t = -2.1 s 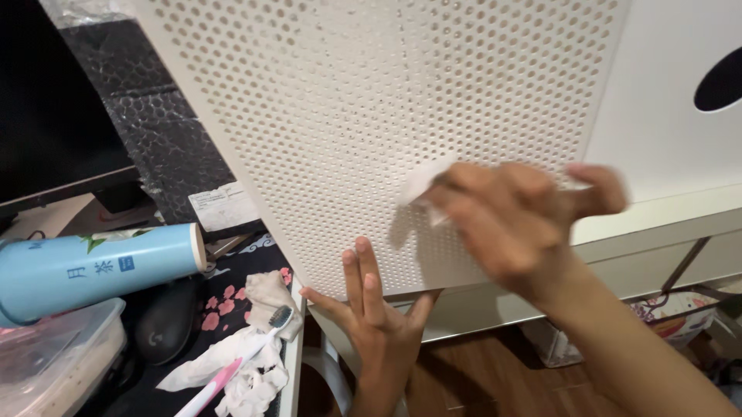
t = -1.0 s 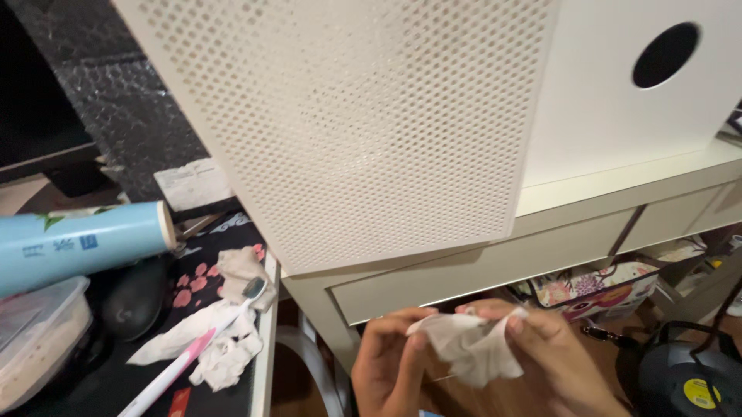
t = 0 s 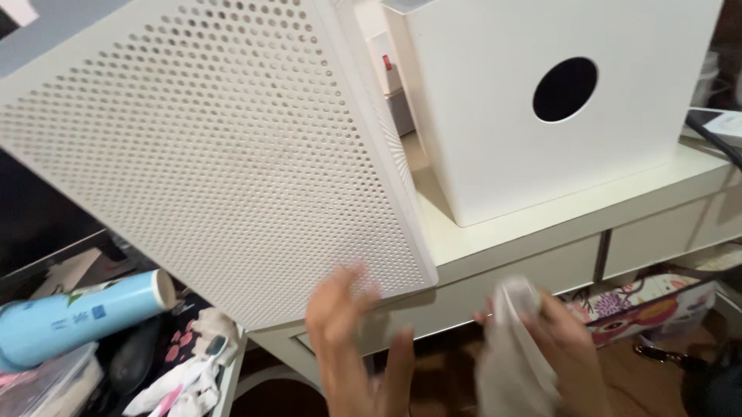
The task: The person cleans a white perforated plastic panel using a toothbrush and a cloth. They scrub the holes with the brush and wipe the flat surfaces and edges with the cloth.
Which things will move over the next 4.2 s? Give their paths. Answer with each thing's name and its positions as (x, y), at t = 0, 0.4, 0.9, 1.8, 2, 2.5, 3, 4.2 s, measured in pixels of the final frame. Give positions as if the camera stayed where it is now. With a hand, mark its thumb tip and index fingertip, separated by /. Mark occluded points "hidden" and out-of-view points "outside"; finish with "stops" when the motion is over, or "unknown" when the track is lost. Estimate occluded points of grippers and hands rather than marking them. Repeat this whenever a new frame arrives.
white perforated plastic housing: (261, 168) (228, 169) (224, 185) (258, 185) (239, 190) (244, 203) (233, 182) (286, 139)
white cleaning cloth: (514, 347) (413, 243) (379, 295) (401, 198) (405, 183) (405, 257) (337, 242) (228, 256)
left hand: (411, 332)/(373, 300) (386, 287)/(283, 266) (341, 328)/(253, 290) (377, 351)/(272, 314) (379, 374)/(252, 327) (324, 374)/(190, 350) (310, 351)/(206, 307) (333, 381)/(353, 325)
right hand: (527, 305)/(505, 291) (427, 248)/(418, 207) (386, 311)/(399, 241) (376, 118)/(361, 132) (387, 141)/(376, 152) (399, 227)/(416, 199) (316, 287)/(363, 211) (229, 291)/(222, 222)

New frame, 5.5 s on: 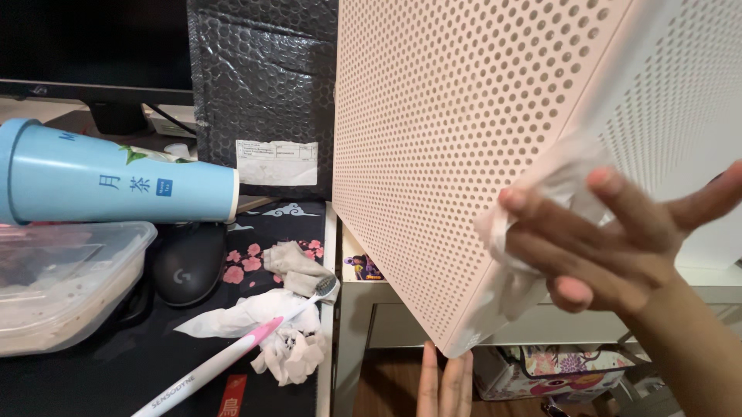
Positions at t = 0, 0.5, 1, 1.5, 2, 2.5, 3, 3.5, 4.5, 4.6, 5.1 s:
white perforated plastic housing: (510, 122) (510, 123) (514, 123) (515, 126) (513, 128) (501, 127) (506, 132) (497, 139) stops
white cleaning cloth: (539, 208) (540, 216) (524, 272) (520, 279) (508, 296) (479, 329) (477, 336) (452, 368) (470, 360) (456, 378) (455, 370)
left hand: (440, 389)/(448, 352) (437, 396)/(441, 354) (431, 398)/(434, 354) (455, 397)/(438, 355) (438, 389)/(439, 352) (450, 396)/(435, 357) (453, 394)/(433, 355) (454, 391)/(428, 350) (424, 374)/(435, 340) (418, 371)/(439, 336) (427, 372)/(437, 333)
right hand: (501, 252)/(528, 264) (504, 276)/(501, 236) (524, 286)/(518, 276) (509, 300)/(505, 291) (503, 304)/(497, 296) (472, 350)/(470, 347) (478, 353)/(463, 347) (441, 360)/(441, 310) (447, 382)/(440, 330) (440, 376)/(436, 322) (437, 373)/(428, 312)

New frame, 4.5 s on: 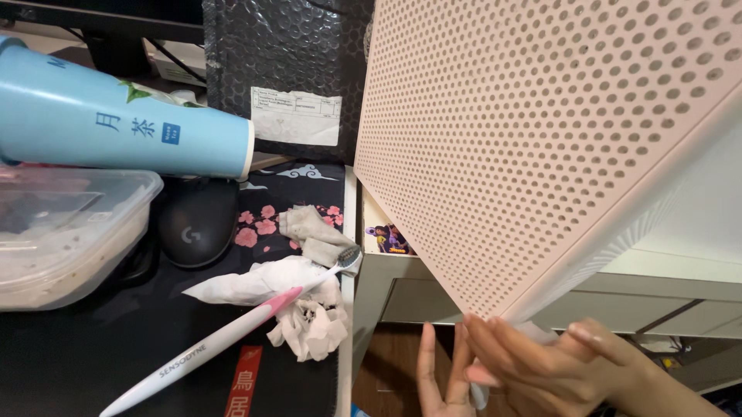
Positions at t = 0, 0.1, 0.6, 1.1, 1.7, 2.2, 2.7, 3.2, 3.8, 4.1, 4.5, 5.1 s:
white perforated plastic housing: (539, 110) (541, 110) (542, 107) (540, 119) (543, 129) (549, 116) (586, 123) (581, 106) (632, 129) (557, 169) stops
white cleaning cloth: (504, 353) (488, 372) (485, 363) (525, 333) (688, 291) (690, 293) (695, 319) (633, 300) (664, 360) (526, 401) outside (527, 396)
left hand: (441, 359)/(453, 324) (434, 355)/(457, 321) (446, 358)/(457, 318) (445, 369)/(419, 328) (455, 362)/(422, 324) (433, 342)/(383, 317) (421, 399)/(377, 307) outside/(392, 327) (483, 393)/(392, 303) (481, 389)/(440, 354) (483, 410)/(480, 402) (508, 412)/(504, 400)
right hand: (475, 374)/(473, 319) (468, 368)/(469, 309) (462, 363)/(460, 298) (482, 319)/(514, 337) outside/(722, 238) (740, 255)/(686, 227) outside/(697, 240) (667, 270)/(629, 251) (741, 336)/(696, 298) (571, 409)/(557, 384) (545, 411)/(539, 379) (549, 410)/(556, 406)

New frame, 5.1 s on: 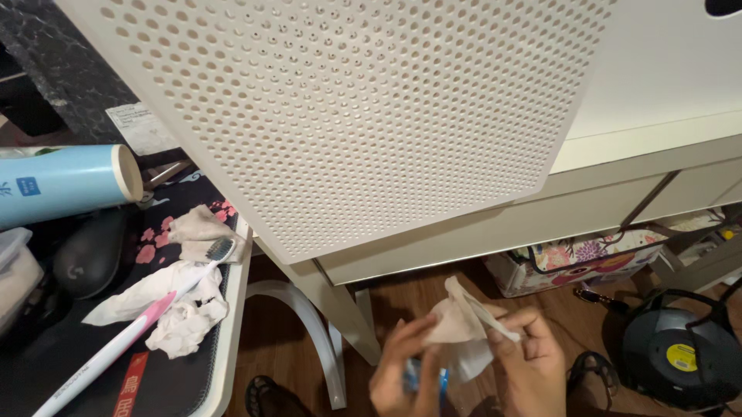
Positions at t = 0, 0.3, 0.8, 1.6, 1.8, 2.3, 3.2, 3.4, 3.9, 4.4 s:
white perforated plastic housing: (365, 98) (365, 98) (365, 98) (365, 98) (365, 98) (365, 98) (399, 39) (376, 35) (355, 23) (348, 31)
white cleaning cloth: (464, 324) (455, 336) (462, 351) (463, 394) (463, 396) (541, 329) outside outside (560, 199) (559, 210)
left hand: (434, 345)/(431, 335) (408, 332)/(407, 325) (410, 339)/(399, 341) (446, 371)/(429, 373) (467, 396)/(450, 386) (429, 348)/(424, 337) unknown
right hand: (496, 331)/(503, 326) (513, 319)/(516, 313) (493, 354)/(505, 286) (473, 398)/(468, 341) (472, 407)/(454, 399) (557, 315)/(545, 296) outside outside (567, 215)/(559, 187) (563, 228)/(560, 191)

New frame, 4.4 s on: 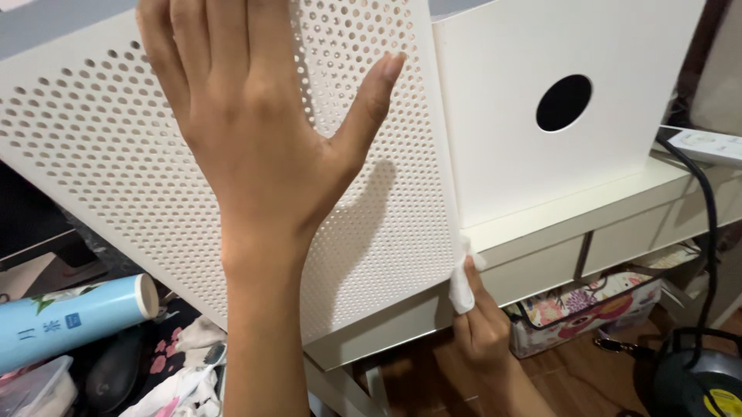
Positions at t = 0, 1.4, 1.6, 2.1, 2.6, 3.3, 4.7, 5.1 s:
white perforated plastic housing: (272, 191) (320, 174) (329, 171) (355, 160) (366, 152) (366, 149) (381, 157) (373, 167)
white cleaning cloth: (464, 278) (415, 282) (385, 256) (357, 239) (330, 202) (262, 254) (207, 49) (316, 145)
left hand: (391, 62)/outside (342, 350)/(252, 354) (342, 351)/(256, 352) (340, 359)/(262, 357) (342, 359)/(268, 352) (341, 361)/(266, 350) (361, 354)/(285, 345) (361, 355)/(283, 347)
right hand: (468, 293)/(463, 263) (401, 295)/(401, 278) (376, 290)/(380, 281) (352, 276)/(354, 259) (322, 245)/(329, 235) (258, 276)/(276, 278) (210, 131)/(220, 126) (294, 182)/(302, 168)

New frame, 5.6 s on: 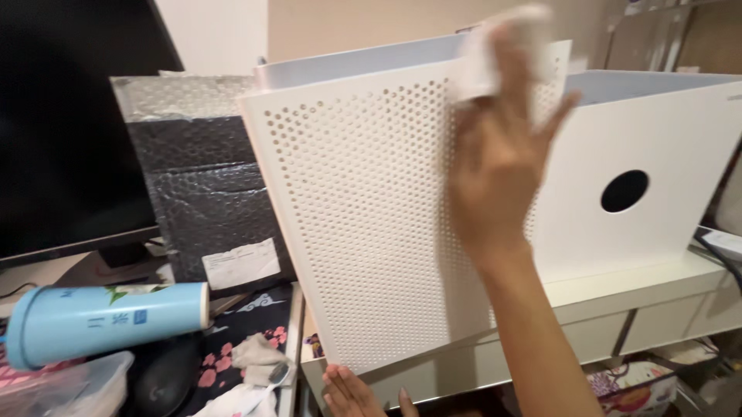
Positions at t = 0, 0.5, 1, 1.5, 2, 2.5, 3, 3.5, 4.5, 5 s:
white perforated plastic housing: (400, 220) (404, 221) (373, 227) (355, 219) (353, 215) (367, 219) (363, 217) (365, 215) (412, 219) (397, 208)
white cleaning cloth: (499, 56) (545, 229) (539, 293) (512, 334) (497, 208) (502, 230) (501, 204) (516, 239) (555, 294) (516, 233)
left hand: (403, 388)/(341, 374) (412, 389)/(349, 364) (393, 396)/(322, 377) (407, 384)/(321, 345) (444, 388)/(368, 345) (456, 398)/(371, 350) (472, 406)/(392, 366) (410, 406)/(322, 369) (359, 383)/(322, 340) (361, 367)/(315, 340)
right hand: (458, 116)/(447, 82) (545, 237)/(516, 239) (552, 303)/(511, 297) (527, 354)/(497, 333) (505, 227)/(467, 221) (511, 239)/(472, 237) (499, 204)/(480, 200) (511, 255)/(507, 233) (531, 315)/(547, 278) (511, 275)/(494, 260)

